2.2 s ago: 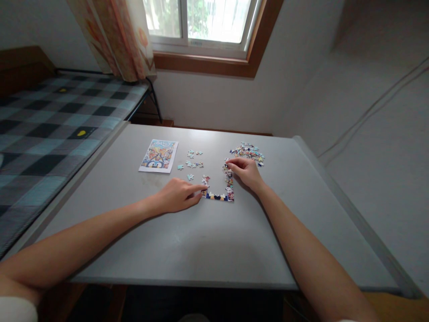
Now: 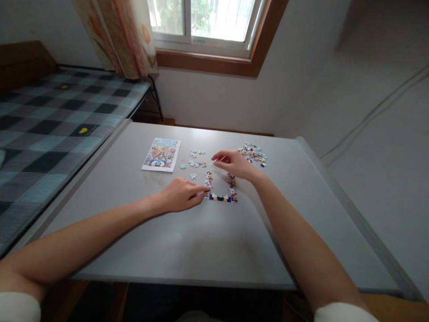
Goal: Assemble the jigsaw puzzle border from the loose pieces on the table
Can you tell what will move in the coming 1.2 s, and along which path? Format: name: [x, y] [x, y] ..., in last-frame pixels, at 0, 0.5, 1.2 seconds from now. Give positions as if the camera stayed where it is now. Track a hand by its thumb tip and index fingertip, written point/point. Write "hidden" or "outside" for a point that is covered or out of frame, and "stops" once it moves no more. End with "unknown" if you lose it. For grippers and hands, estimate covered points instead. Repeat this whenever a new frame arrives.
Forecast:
small jigsaw puzzle piece: [214, 162] [230, 160] [230, 160]
right hand: [214, 163]/[212, 163] [238, 169]/[235, 170] [236, 170]/[232, 169]

